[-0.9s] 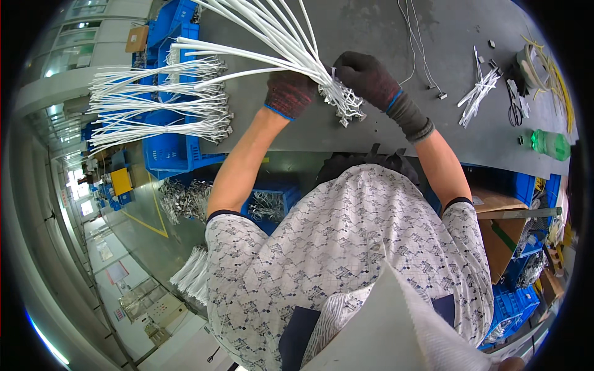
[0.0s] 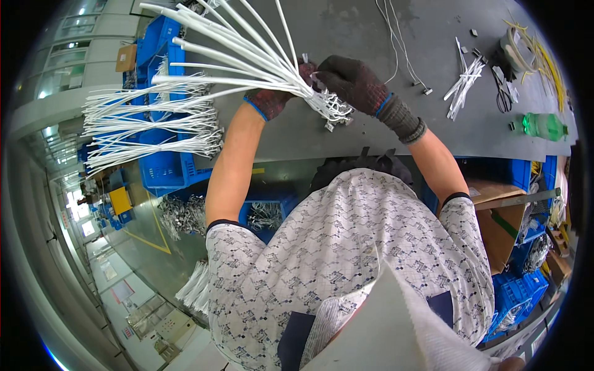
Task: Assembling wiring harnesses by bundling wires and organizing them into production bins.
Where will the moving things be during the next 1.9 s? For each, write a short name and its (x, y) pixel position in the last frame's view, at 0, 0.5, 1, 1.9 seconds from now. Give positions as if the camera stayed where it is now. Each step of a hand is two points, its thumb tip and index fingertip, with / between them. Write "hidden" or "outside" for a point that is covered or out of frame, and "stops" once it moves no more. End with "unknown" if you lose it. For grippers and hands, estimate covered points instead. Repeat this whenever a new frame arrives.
bundle of white cables with connectors: (283, 74) (291, 67) (294, 72) (159, 181)
left hand: (303, 71)/(308, 65) (309, 75)/(317, 76) (307, 88)/(306, 78) (146, 165)/(149, 167)
right hand: (323, 78)/(322, 75) (327, 78)/(321, 80) (321, 85)/(313, 84) (312, 84)/(311, 83)

